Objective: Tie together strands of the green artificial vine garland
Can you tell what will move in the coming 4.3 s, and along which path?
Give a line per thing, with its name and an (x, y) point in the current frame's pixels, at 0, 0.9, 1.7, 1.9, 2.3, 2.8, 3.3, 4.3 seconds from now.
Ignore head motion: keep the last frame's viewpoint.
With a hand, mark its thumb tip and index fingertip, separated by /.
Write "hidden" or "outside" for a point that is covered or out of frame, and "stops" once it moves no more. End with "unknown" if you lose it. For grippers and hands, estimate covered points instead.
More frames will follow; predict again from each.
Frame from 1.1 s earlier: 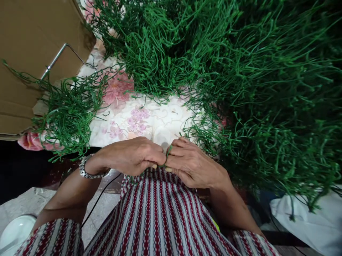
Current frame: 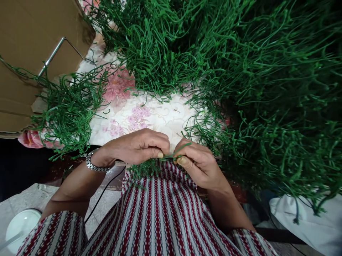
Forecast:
bunch of green artificial vine strands: (152, 166) (147, 180) (161, 164) (162, 164) (161, 165) (162, 167) (155, 175) (162, 149)
left hand: (165, 153)/(161, 162) (166, 167)/(162, 176) (176, 137)/(169, 136) (176, 138)/(172, 136) (169, 142)/(169, 140) (170, 145)/(167, 151) (171, 157)/(153, 160) (179, 125)/(175, 129)
right hand: (178, 159)/(176, 163) (187, 181)/(186, 186) (173, 149)/(172, 139) (174, 145)/(175, 137) (172, 145)/(170, 143) (174, 145)/(172, 147) (171, 160)/(176, 163) (216, 129)/(223, 113)

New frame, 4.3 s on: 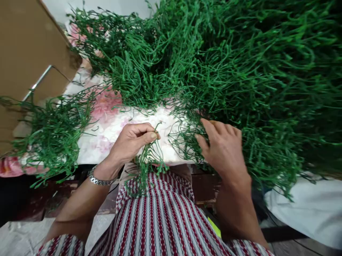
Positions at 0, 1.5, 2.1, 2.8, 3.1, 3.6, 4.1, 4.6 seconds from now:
bunch of green artificial vine strands: (148, 158) (129, 181) (141, 169) (146, 169) (145, 166) (147, 170) stops
left hand: (160, 135)/(158, 139) (148, 152)/(136, 167) (151, 133)/(152, 143) (144, 151)/(145, 152) (143, 148)/(142, 149) (149, 148)/(149, 150) (152, 149)/(152, 148) (156, 152)/(153, 155)
right hand: (195, 134)/(198, 121) (185, 172)/(186, 183) (149, 156)/(148, 156) (154, 155)/(150, 154) (187, 141)/(187, 126) (154, 157)/(151, 147) (154, 156)/(155, 154) (156, 155)/(157, 151)

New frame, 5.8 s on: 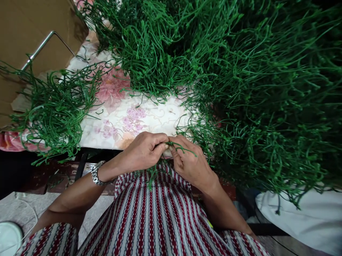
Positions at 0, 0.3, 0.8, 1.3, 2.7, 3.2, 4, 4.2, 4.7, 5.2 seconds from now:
bunch of green artificial vine strands: (157, 164) (160, 182) (143, 200) (151, 160) (157, 164) (160, 186) (161, 169) (161, 182) (152, 161) (154, 162)
left hand: (164, 145)/(163, 151) (161, 174)/(152, 182) (155, 199)/(146, 212) (167, 140)/(164, 145) (163, 153)/(155, 158) (155, 181)/(143, 183) (160, 163)/(150, 166) (161, 179)/(146, 179) (168, 145)/(156, 153) (166, 144)/(159, 152)
right hand: (175, 150)/(165, 143) (170, 177)/(175, 182) (181, 202)/(184, 211) (170, 143)/(163, 140) (166, 155)/(159, 151) (172, 180)/(171, 190) (161, 167)/(167, 167) (162, 183)/(167, 184) (172, 145)/(167, 147) (160, 153)/(163, 158)

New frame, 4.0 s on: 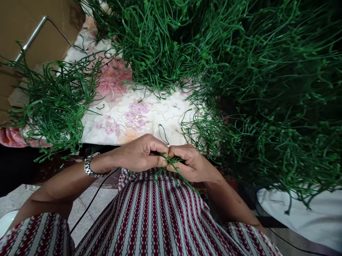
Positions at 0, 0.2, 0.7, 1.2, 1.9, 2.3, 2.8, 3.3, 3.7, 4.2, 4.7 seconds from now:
bunch of green artificial vine strands: (167, 168) (167, 181) (158, 159) (159, 160) (156, 170) (162, 174) (147, 158) (151, 151) (159, 154) (162, 139) (156, 134)
single green artificial vine stem: hidden hidden hidden hidden (164, 150) (185, 174) (113, 97) (142, 109) (154, 112) hidden hidden
left hand: (165, 161)/(156, 164) (167, 178)/(151, 178) (175, 143)/(162, 151) (172, 142)/(165, 150) (168, 143)/(167, 147) (175, 154)/(173, 162) (143, 107)/(142, 117) (158, 103)/(154, 113) (170, 104)/(169, 110) (121, 78)/(138, 72) (122, 80)/(132, 78)
right hand: (167, 166)/(172, 165) (168, 183)/(173, 183) (179, 143)/(173, 144) (165, 151)/(169, 155) (168, 164)/(175, 173) (169, 155)/(172, 160) (205, 144)/(200, 139) (231, 130)/(237, 109) (163, 144)/(163, 139) (186, 133)/(179, 137) (175, 139)/(167, 140)

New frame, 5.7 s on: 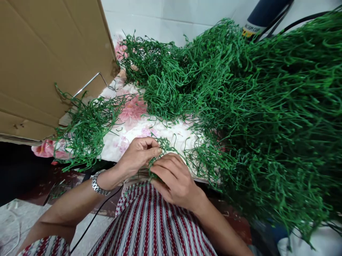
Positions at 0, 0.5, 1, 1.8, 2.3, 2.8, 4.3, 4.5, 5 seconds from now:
bunch of green artificial vine strands: (159, 155) (160, 175) (162, 177) (161, 181) (162, 181) (161, 175) (156, 172) (156, 173) (150, 191)
left hand: (163, 151)/(157, 152) (164, 161)/(159, 166) (164, 160)/(169, 163) (164, 167)/(164, 174) (167, 170)/(167, 175) (157, 171)/(159, 180) (161, 168)/(161, 169) (163, 170)/(160, 175) (158, 184)/(147, 190)
right hand: (154, 181)/(151, 171) (170, 169)/(169, 157) (169, 168)/(169, 163) (166, 173)/(171, 170) (182, 170)/(180, 173) (172, 175)/(167, 175) (166, 170)/(164, 170) (167, 173)/(166, 172) (167, 184)/(169, 190)

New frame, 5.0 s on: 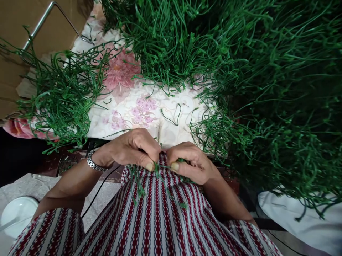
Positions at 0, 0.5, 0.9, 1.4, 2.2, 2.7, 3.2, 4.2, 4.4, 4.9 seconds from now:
bunch of green artificial vine strands: (151, 174) (153, 160) (154, 162) (136, 173) (161, 159) (154, 162) (160, 158) (160, 147) (161, 150) (162, 153)
left hand: (161, 167)/(148, 172) (166, 143)/(155, 152) (167, 143)/(166, 151) (160, 165)/(150, 171) (164, 137)/(168, 140) (161, 123)/(158, 133) (165, 132)/(163, 140) (165, 146)/(169, 133) (164, 148)/(168, 133) (159, 143)/(158, 149)
right hand: (171, 166)/(174, 171) (167, 150)/(166, 139) (167, 148)/(162, 140) (185, 184)/(188, 189) (164, 144)/(165, 144) (174, 148)/(171, 151) (200, 132)/(194, 129) (167, 144)/(166, 140) (166, 147)/(165, 139) (168, 144)/(165, 142)

